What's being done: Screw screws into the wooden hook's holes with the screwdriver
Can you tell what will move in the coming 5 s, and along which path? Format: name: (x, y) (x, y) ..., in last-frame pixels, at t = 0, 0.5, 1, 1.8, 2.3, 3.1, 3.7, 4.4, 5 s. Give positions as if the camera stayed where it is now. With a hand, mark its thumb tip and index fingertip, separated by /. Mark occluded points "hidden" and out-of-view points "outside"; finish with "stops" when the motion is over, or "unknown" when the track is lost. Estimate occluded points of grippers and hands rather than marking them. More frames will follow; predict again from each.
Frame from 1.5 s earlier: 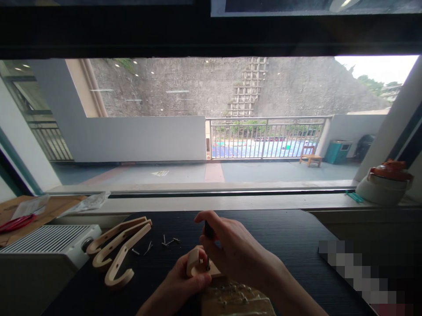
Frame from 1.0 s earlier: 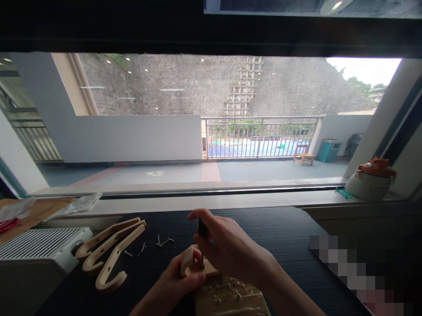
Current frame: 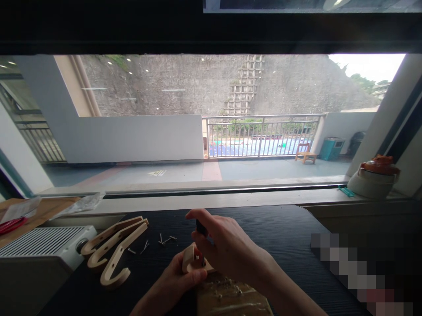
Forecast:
black-handled screwdriver: (201, 236) (199, 233) (200, 234) (203, 231) (204, 234) stops
right hand: (197, 234)/(186, 219) (196, 232)/(184, 220) (197, 234)/(186, 219) (199, 230)/(191, 212) (200, 231)/(191, 215) (202, 229)/(195, 213) (206, 224)/(200, 209) (204, 230)/(195, 216) (203, 231)/(194, 215)

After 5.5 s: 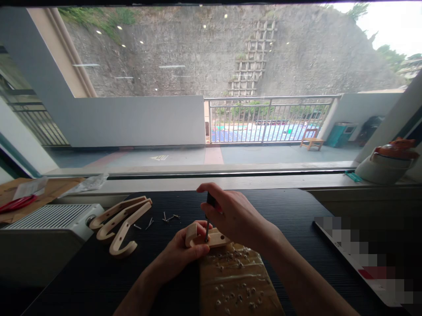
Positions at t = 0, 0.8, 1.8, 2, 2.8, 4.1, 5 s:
black-handled screwdriver: (210, 211) (238, 181) (208, 210) (207, 210) (207, 208) (204, 220) (205, 219)
right hand: (207, 206)/(199, 193) (236, 188)/(227, 168) (201, 208)/(199, 206) (200, 210)/(199, 208) (200, 209)/(197, 205) (212, 223)/(204, 227) (212, 225)/(209, 219)

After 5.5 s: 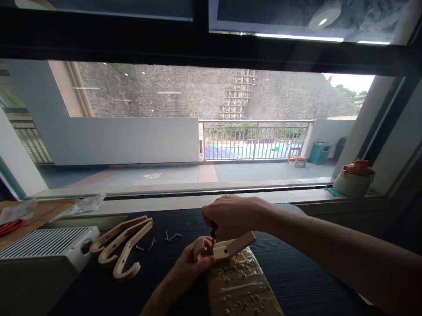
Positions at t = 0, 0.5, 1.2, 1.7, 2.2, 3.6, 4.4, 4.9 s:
black-handled screwdriver: (214, 228) (213, 230) (212, 238) (211, 231) (212, 228) (255, 223) hidden hidden
left hand: (215, 259)/(212, 252) (214, 262)/(213, 251) (216, 260)/(216, 253) (217, 260)/(215, 249) (216, 260)/(215, 251) (211, 262)/(209, 243) (210, 261)/(212, 254) (213, 255)/(214, 251)
right hand: (222, 238)/(212, 229) (220, 241)/(211, 230) (214, 237)/(211, 232) (215, 237)/(212, 233) (217, 233)/(212, 229) (259, 224)/(255, 226) unknown

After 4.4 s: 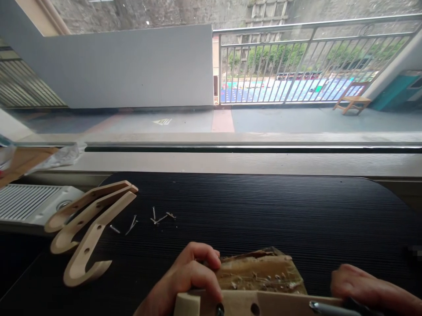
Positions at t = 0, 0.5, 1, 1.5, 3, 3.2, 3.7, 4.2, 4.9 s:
black-handled screwdriver: hidden hidden (346, 294) outside hidden hidden hidden hidden hidden
wooden hook: (245, 306) (246, 306) outside outside outside outside outside outside outside
small metal screw: (220, 309) (220, 312) (219, 315) outside hidden hidden hidden hidden hidden
left hand: outside/(219, 303) outside/(224, 309) outside outside outside outside outside outside outside

